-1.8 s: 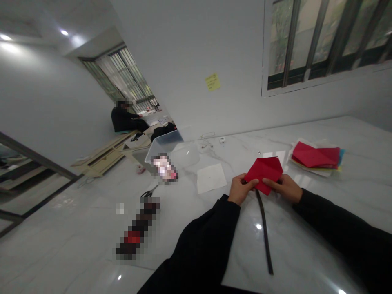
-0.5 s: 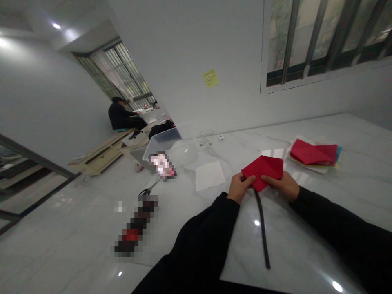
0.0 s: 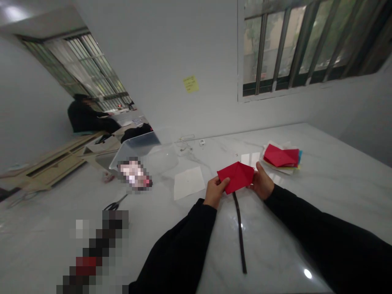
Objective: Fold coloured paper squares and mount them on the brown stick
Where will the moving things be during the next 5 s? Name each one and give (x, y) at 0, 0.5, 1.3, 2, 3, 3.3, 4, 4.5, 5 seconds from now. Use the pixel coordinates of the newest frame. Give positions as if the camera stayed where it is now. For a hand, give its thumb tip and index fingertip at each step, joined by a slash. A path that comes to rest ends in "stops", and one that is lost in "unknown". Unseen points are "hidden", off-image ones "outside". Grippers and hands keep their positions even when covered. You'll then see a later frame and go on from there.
folded red paper square: (236, 176) (236, 181) (228, 177) (235, 186) (226, 177) (226, 178) (229, 178) stops
left hand: (230, 178)/(230, 175) (233, 181)/(233, 177) (228, 176)/(228, 177) (238, 186)/(236, 187) (226, 176)/(226, 176) (226, 177)/(227, 177) (230, 177)/(230, 178) (231, 178)/(232, 179) (234, 182)/(234, 180)
right hand: (256, 162)/(241, 172) (240, 180)/(236, 179) (238, 183)/(238, 191) (244, 172)/(247, 183) (241, 162)/(242, 163) unknown

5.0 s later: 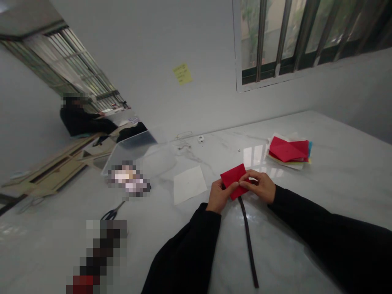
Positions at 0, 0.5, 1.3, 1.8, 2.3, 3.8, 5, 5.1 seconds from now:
folded red paper square: (235, 180) (237, 182) (239, 183) (252, 163) (251, 171) (247, 177) (250, 169) (247, 167)
long brown stick: (248, 237) (248, 237) (248, 237) (246, 227) (224, 204) (222, 218) (229, 226) (230, 223)
left hand: (238, 183)/(237, 179) (238, 183)/(238, 180) (237, 182)/(237, 180) (241, 188)/(234, 174) (234, 182)/(233, 177) (238, 189)/(239, 184) (241, 197)/(242, 190) (239, 193)/(240, 187)
right hand: (240, 183)/(240, 184) (240, 184)/(242, 165) (241, 184)/(238, 178) (254, 165)/(253, 161) (252, 173)/(249, 169) (250, 179)/(247, 173) (252, 171)/(249, 170) (252, 168)/(250, 164)

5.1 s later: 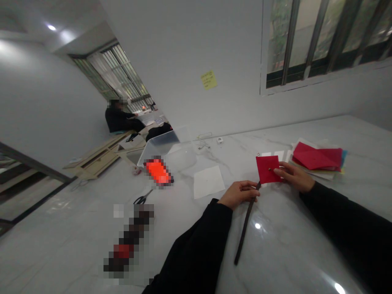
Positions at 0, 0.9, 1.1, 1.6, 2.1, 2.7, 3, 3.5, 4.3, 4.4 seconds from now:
folded red paper square: (268, 169) (257, 162) (258, 161) (262, 163) (265, 166) (264, 166) (262, 165) (258, 162) (264, 167) (265, 167)
small metal pin: (269, 169) (259, 160) (259, 160) (263, 162) (267, 166) (265, 166) (264, 165) (259, 162) (265, 167) (265, 167)
left hand: (259, 193)/(259, 187) (255, 185)/(252, 179) (255, 185)/(253, 180) (256, 188)/(255, 183) (257, 191)/(256, 185) (258, 191)/(256, 185) (257, 190)/(255, 184) (255, 187)/(253, 182) (259, 193)/(257, 186) (259, 192)/(256, 185)
right hand: (274, 170)/(270, 166) (274, 166)/(275, 162) (268, 181)/(275, 195) (274, 168)/(274, 165) (273, 171)/(270, 169) (275, 169)/(273, 167) (270, 177)/(266, 174) (270, 174)/(274, 186) (271, 173)/(268, 168) (272, 172)/(270, 166)

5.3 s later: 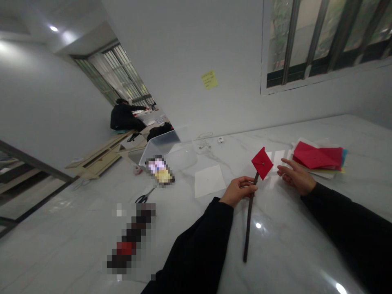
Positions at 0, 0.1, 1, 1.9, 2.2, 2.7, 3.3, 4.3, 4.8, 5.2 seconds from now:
folded red paper square: (262, 163) (259, 160) (256, 164) (257, 162) (264, 165) (266, 169) (253, 157) (249, 157) (252, 161) (250, 176)
long brown stick: (249, 217) (252, 217) (252, 219) (251, 217) (250, 221) (248, 223) (250, 212) (250, 212) (266, 224) (271, 242)
small metal pin: (263, 163) (260, 160) (258, 162) (259, 162) (265, 165) (259, 162) (253, 157) (249, 155) (252, 161) (250, 174)
left hand: (259, 188)/(256, 182) (258, 188)/(256, 182) (258, 188)/(254, 178) (257, 188)/(255, 178) (260, 193)/(259, 182) (260, 195)/(260, 184) (252, 182)/(250, 174) (250, 180)/(248, 173) (253, 184)/(252, 175) (248, 176)/(249, 174)
right hand: (276, 166)/(277, 161) (272, 171)/(270, 176) (268, 175)/(269, 182) (271, 171)/(268, 171) (270, 173)/(267, 169) (275, 169)/(274, 158) (266, 186)/(261, 187) (270, 175)/(280, 190) (256, 198)/(254, 208) (258, 221)/(262, 229)

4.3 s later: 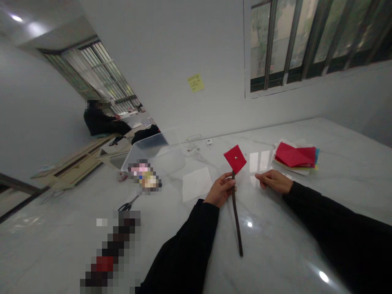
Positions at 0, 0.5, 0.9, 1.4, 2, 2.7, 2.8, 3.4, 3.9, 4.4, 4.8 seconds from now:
folded red paper square: (235, 159) (237, 164) (236, 178) (235, 178) (240, 181) (244, 177) (243, 180) (243, 185) (241, 183) (243, 186) (243, 188)
long brown stick: (236, 214) (251, 225) (255, 242) (253, 238) (248, 242) (245, 233) stops
small metal pin: (235, 158) (237, 163) (236, 177) (235, 176) (239, 180) (245, 174) (244, 177) (243, 183) (240, 181) (242, 184) (243, 174)
left hand: (236, 182)/(235, 175) (239, 186)/(238, 177) (234, 178)/(236, 176) (234, 177)/(235, 176) (240, 180)/(243, 179) (227, 174)/(226, 173) (225, 172)/(227, 172) (242, 181)/(243, 179) (240, 180)/(240, 177) (243, 183)/(243, 180) (243, 186)/(244, 183)
right hand: (255, 176)/(265, 190) (241, 200)/(240, 209) (244, 222)/(248, 230) (242, 200)/(239, 201) (243, 183)/(241, 182) (249, 178)/(247, 178) (247, 181)/(245, 180) (247, 184)/(243, 180) (252, 180)/(250, 173) (247, 186)/(244, 182) (247, 187)/(244, 184)

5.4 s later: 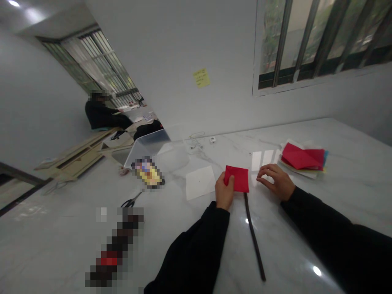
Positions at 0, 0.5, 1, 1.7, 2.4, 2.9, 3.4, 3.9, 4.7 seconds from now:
folded red paper square: (237, 179) (234, 172) (234, 174) (250, 179) (250, 179) (250, 175) (252, 178) (247, 178) (255, 179)
small metal pin: (252, 162) (252, 155) stops
left hand: (235, 178)/(235, 178) (232, 177)/(231, 173) (230, 173)/(232, 173) (246, 188)/(241, 174) (238, 178)/(242, 177) (244, 181)/(244, 183) (248, 183)/(247, 188) (243, 180)/(243, 185) (249, 184)/(249, 186)
right hand: (259, 178)/(259, 179) (254, 159)/(253, 160) (252, 174)/(250, 169) (254, 181)/(252, 182) (254, 180)/(258, 170) (250, 185)/(265, 161) (254, 182)/(267, 159) (265, 174)/(263, 163) (264, 174)/(269, 165)

